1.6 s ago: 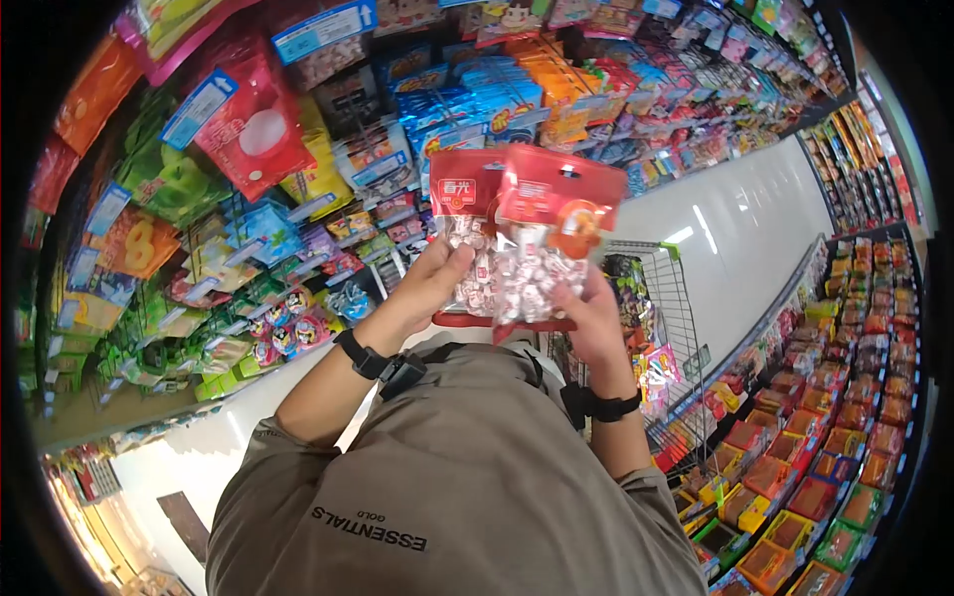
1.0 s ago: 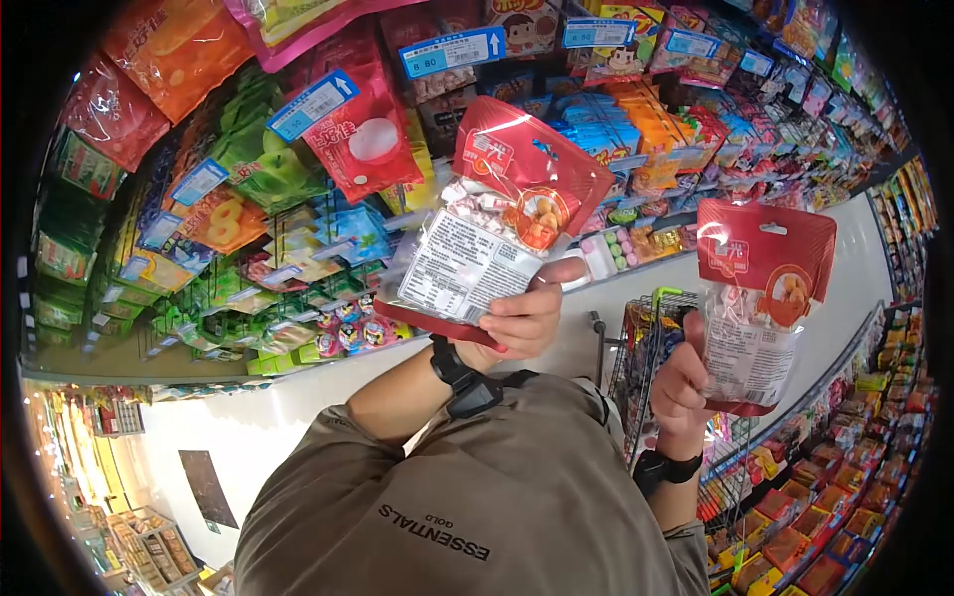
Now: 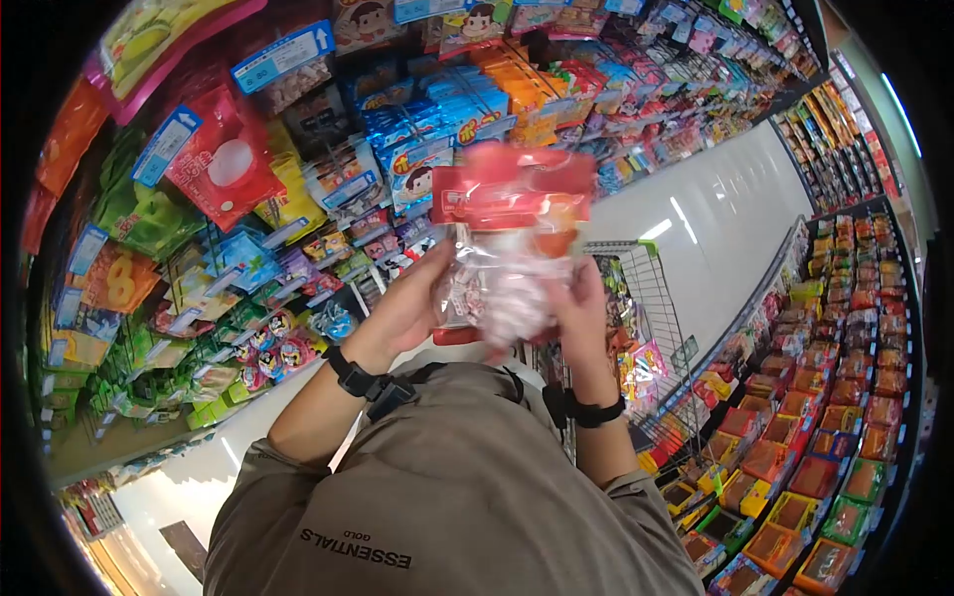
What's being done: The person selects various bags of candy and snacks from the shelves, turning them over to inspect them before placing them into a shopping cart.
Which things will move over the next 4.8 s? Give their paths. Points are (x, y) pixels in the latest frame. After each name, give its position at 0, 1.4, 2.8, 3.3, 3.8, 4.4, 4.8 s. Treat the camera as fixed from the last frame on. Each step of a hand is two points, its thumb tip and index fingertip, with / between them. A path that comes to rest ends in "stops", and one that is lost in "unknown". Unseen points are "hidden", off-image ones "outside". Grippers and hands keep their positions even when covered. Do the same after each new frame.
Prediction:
red and clear candy bag: (522, 250) (662, 428) hidden hidden hidden hidden hidden
left hand: (453, 247)/(475, 240) (578, 334)/(575, 319) (386, 389)/(380, 392) (296, 398)/(288, 394) (168, 235)/(179, 220) (204, 196)/(166, 181) (221, 189)/(194, 175)
right hand: (546, 272)/(560, 266) (664, 433)/(664, 429) (584, 392)/(585, 382) (563, 393)/(573, 383) (543, 391)/(552, 392) (520, 418)/(530, 411) (494, 418)/(515, 420)

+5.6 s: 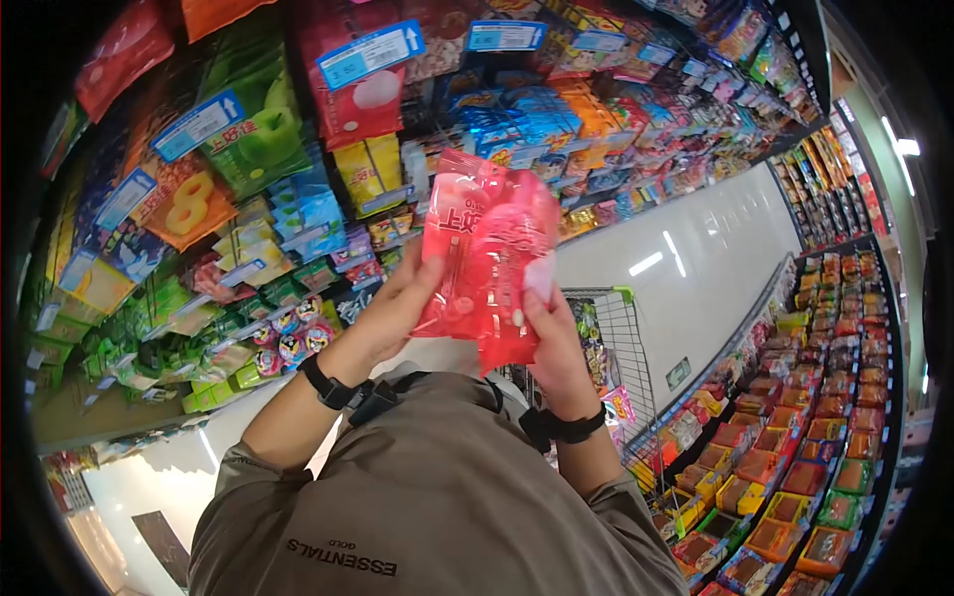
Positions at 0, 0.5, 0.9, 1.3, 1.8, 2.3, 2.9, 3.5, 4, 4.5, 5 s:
light pink peach candy bag: (452, 246) (442, 266) (318, 242) (333, 239) (424, 229) (440, 265) (442, 289) (454, 274) (368, 243) (423, 284) hidden
dark pink lychee candy bag: (516, 276) (565, 282) (641, 298) (641, 296) (643, 314) (506, 267) (499, 273) (523, 269) (641, 300) (638, 302) (496, 310)
left hand: (446, 255)/(449, 232) (405, 270)/(426, 234) (339, 231)/(386, 247) (351, 228)/(396, 246) (379, 219)/(394, 229) (434, 243)/(461, 238) (471, 280)/(468, 249) (459, 275)/(460, 251) (391, 236)/(426, 242) (420, 251)/(449, 247) (496, 298)/(514, 293)
right hand: (524, 292)/(518, 269) (581, 296)/(576, 291) (617, 302)/(583, 303) (613, 300)/(580, 304) (639, 314)/(595, 310) (533, 281)/(534, 262) (527, 290)/(525, 268) (550, 290)/(543, 262) (621, 301)/(606, 302) (622, 300)/(595, 302) (550, 332)/(543, 335)

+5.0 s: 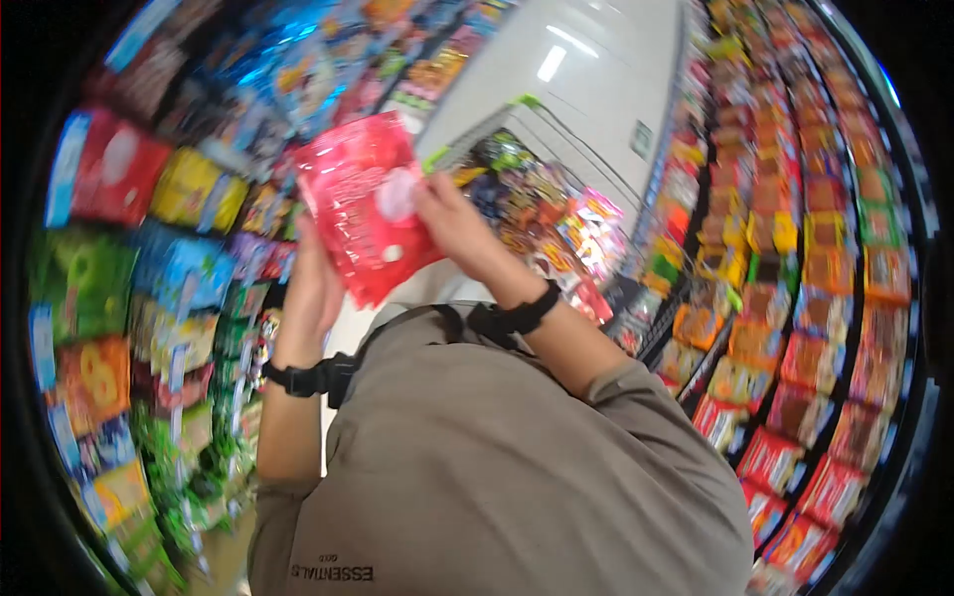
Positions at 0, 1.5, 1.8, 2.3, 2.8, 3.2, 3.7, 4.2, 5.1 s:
dark pink lychee candy bag: (368, 206) (588, 307) stops
green apple candy bag: (86, 280) (86, 280) (86, 280) (86, 280) (86, 280) (86, 280) (82, 276) (84, 298) (367, 331)
left hand: (303, 212)/(338, 185) (479, 224)/(473, 222) (399, 263)/(396, 263) (271, 439)/(286, 431) (170, 412)/(146, 404) (116, 333)/(85, 340) (100, 300)/(88, 303) (97, 313)/(84, 310) (374, 398)/(320, 341)
right hand: (413, 189)/(414, 196) (588, 321)/(587, 330) (551, 291)/(548, 278) (513, 279)/(515, 256) (497, 309)/(501, 283) (486, 343)/(500, 312) (494, 363)/(514, 333) (500, 354)/(519, 318) (406, 377)/(379, 305)

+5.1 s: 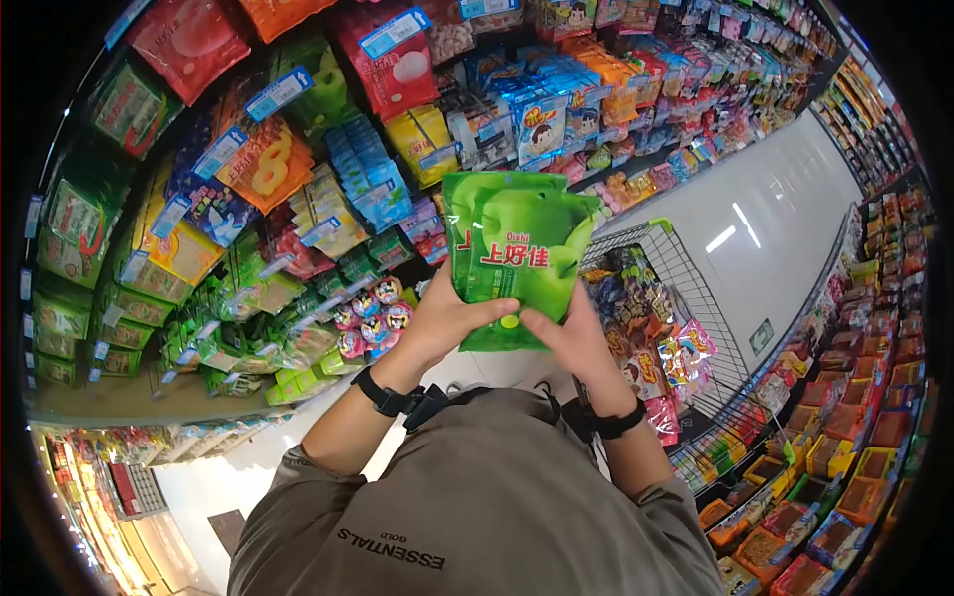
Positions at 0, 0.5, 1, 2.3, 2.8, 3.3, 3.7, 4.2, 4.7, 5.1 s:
green apple candy bag: (459, 238) (365, 267) (326, 272) (432, 275) hidden hidden hidden hidden hidden (507, 268)
green apple candy bag: (529, 268) (638, 285) (601, 279) (496, 287) (495, 288) (528, 308) (553, 315) (537, 321) (560, 323) (605, 315)
left hand: (515, 296)/(502, 248) (353, 269)/(420, 257) (342, 270)/(388, 256) (472, 313)/(472, 276) (461, 291)/(470, 274) (473, 296)/(496, 312) (508, 294)/(517, 302) (495, 297)/(486, 303) (529, 325)/(537, 314) (488, 279)/(508, 266)
right hand: (531, 314)/(542, 266) (618, 293)/(573, 284) (575, 306)/(537, 306) (527, 305)/(537, 286) (525, 315)/(537, 297) (528, 332)/(527, 306) (558, 339)/(566, 309) (541, 344)/(551, 314) (568, 344)/(565, 314) (614, 334)/(611, 304)

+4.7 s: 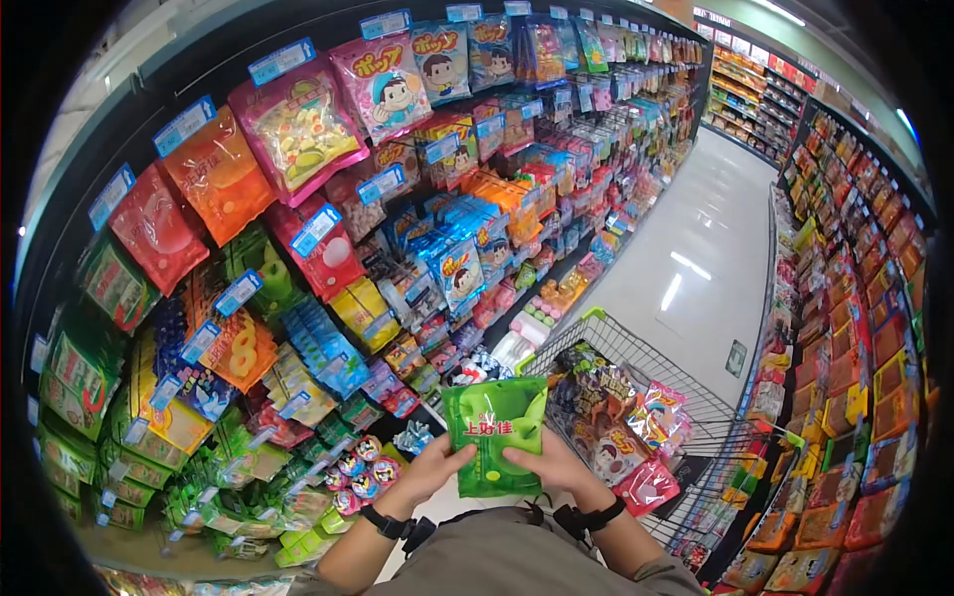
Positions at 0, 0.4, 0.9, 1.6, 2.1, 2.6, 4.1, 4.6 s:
green apple candy bag: hidden (440, 409) (383, 424) (476, 422) (504, 436) (555, 464) (707, 438) (592, 547)
green apple candy bag: (501, 438) (537, 420) (580, 437) (575, 435) hidden hidden hidden hidden
left hand: (473, 447)/(481, 436) (427, 421)/(442, 406) (379, 423)/(426, 421) (455, 422)/(463, 405) (502, 456)/(484, 414) (532, 482)/(536, 441) (471, 425)/(485, 434) (399, 460)/(409, 464)
right hand: (508, 452)/(502, 430) (546, 432)/(540, 409) (575, 418)/(532, 421) (570, 419)/(552, 429) (519, 437)/(526, 418) (567, 472)/(564, 452) (704, 454)/(703, 455) (641, 451)/(648, 435)

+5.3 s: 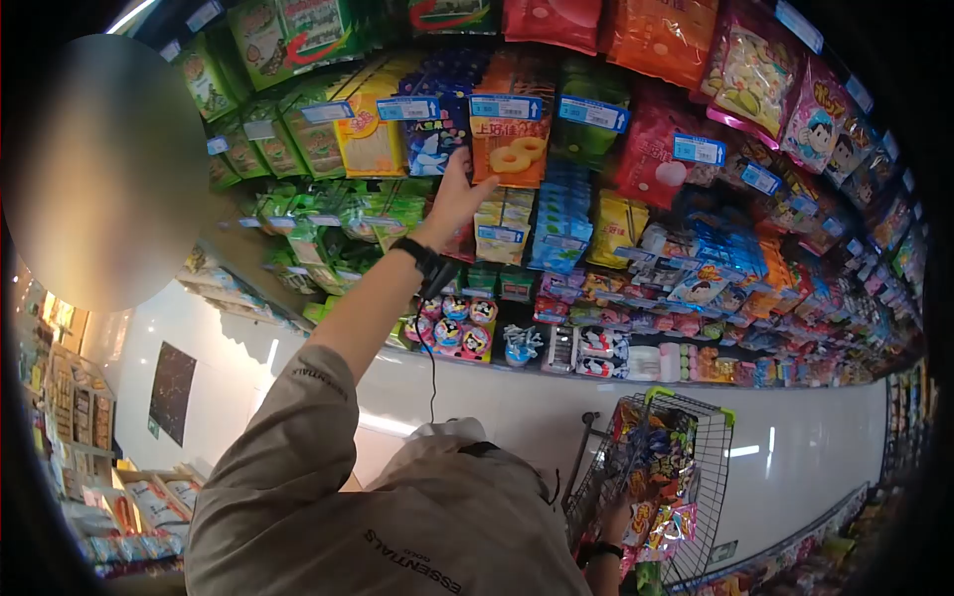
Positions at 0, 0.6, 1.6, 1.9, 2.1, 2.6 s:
orange pineapple candy bag: (508, 145) (520, 151) (506, 167) (526, 261) (539, 328) (584, 377)
left hand: (495, 179)/(472, 149) (515, 161)/(504, 137) (500, 184)/(506, 159) (508, 287)/(525, 252) (514, 351)/(540, 317) (474, 251)/(510, 274)
right hand: (613, 495)/(618, 492) (568, 498)/(578, 494) (520, 505)/(527, 498) (544, 476)/(548, 474) (562, 398)/(576, 379) (575, 381)/(592, 363)

